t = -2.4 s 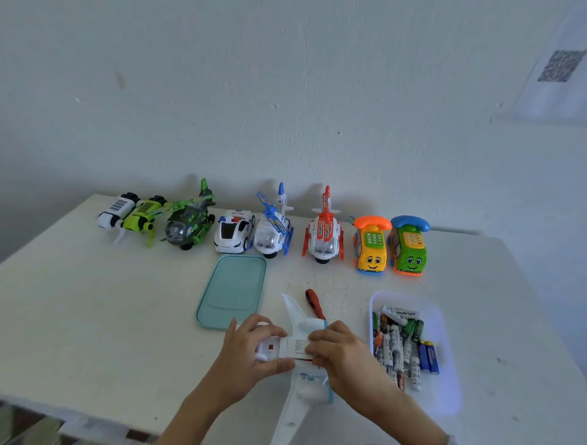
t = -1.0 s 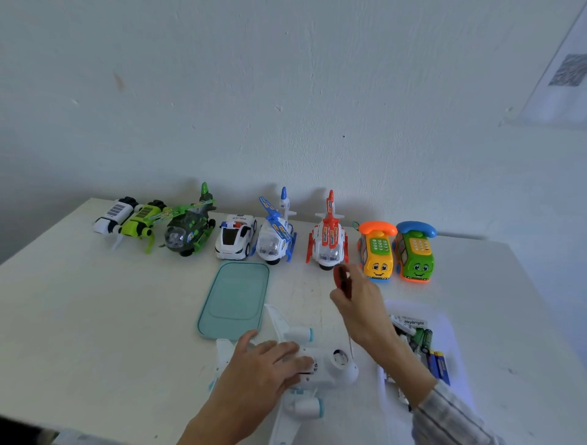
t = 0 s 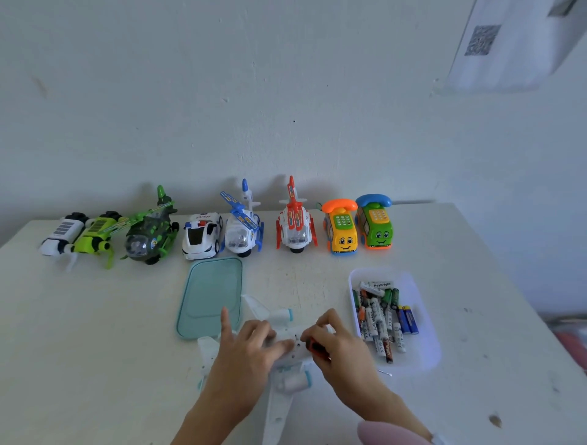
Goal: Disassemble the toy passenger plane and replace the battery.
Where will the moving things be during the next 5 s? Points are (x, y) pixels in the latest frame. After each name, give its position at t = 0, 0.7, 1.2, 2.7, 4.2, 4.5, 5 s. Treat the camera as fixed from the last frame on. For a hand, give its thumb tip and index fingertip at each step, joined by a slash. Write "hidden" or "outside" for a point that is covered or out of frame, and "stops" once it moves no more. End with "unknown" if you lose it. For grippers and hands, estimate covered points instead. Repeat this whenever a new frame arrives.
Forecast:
red-handled screwdriver: (332, 355) (331, 320) (316, 306) (295, 308) (296, 302) (295, 304) (306, 299)
left hand: (256, 366)/(281, 348) (289, 361)/(288, 351) (290, 355)/(290, 344) (290, 354)/(289, 345) stops
right hand: (309, 350)/(304, 342) (314, 312)/(331, 318) (301, 286)/(318, 288) (287, 313)/(286, 283) (288, 301)/(289, 277) (284, 300)/(289, 280) (300, 298)/(303, 271)

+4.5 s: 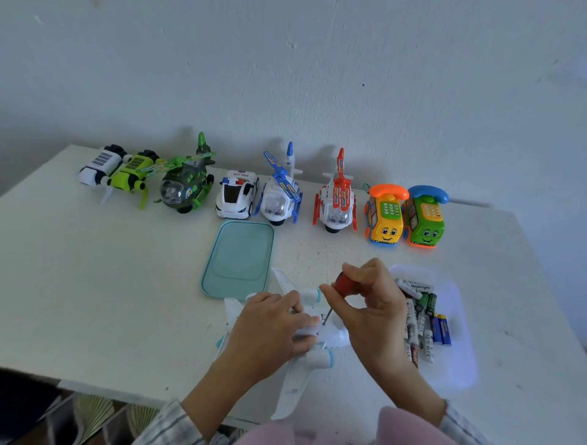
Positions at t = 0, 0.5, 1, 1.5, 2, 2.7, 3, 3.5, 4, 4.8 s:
white and blue toy passenger plane: (301, 328) (301, 329) (301, 328) (301, 330) (300, 330) (302, 329) (304, 329) (312, 332) (433, 260) (533, 249)
red-handled screwdriver: (338, 294) (348, 290) (344, 289) (344, 295) (340, 289) (344, 292) (346, 299) (376, 287) outside (579, 318)
left hand: (320, 336)/(317, 322) (320, 336)/(317, 324) (320, 338)/(318, 324) (319, 337)/(318, 324) (319, 337)/(317, 323) (320, 337)/(316, 323) (320, 338)/(316, 324) (325, 341)/(315, 316) (464, 239)/(446, 225) (369, 262)/(373, 252)
right hand: (326, 286)/(339, 268) (342, 287)/(354, 260) (338, 287)/(342, 258) (340, 289)/(342, 256) (333, 288)/(343, 265) (336, 287)/(346, 269) (332, 291)/(343, 269) (359, 264)/(369, 247) (481, 280)/(483, 223) (524, 260)/(529, 275)

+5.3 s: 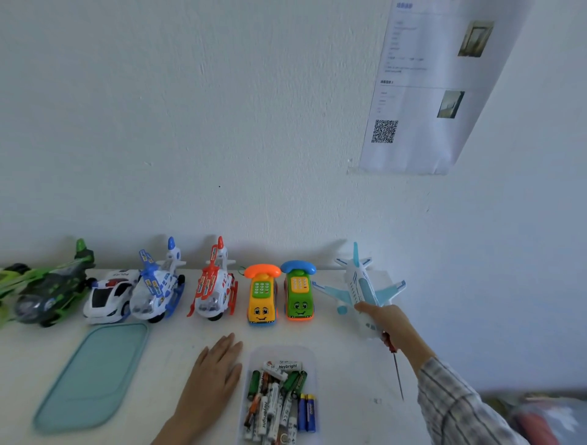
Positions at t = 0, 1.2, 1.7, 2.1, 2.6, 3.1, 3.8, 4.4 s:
red-handled screwdriver: (393, 350) (257, 402) (257, 402) (257, 402) hidden hidden hidden hidden
teal plastic lid: (93, 375) (93, 375) (92, 373) (85, 339) (146, 396) (155, 410) (149, 402) (164, 370)
clear plastic box of batteries: (280, 399) (280, 399) (238, 404) (185, 406) (167, 433) hidden hidden (156, 411)
left hand: (236, 364)/(239, 335) (237, 369)/(239, 343) (148, 378)/(121, 353) (47, 389)/(67, 377) (123, 355)/(143, 347) (131, 370)/(135, 379) (132, 362)/(106, 394) (152, 341)/(146, 326)
right hand: (356, 304)/(372, 312) (304, 367)/(305, 353) (285, 375)/(293, 352) (217, 391)/(243, 374) (204, 339)/(205, 361) (211, 353)/(220, 359) (209, 349)/(217, 353) (193, 342)/(203, 313)

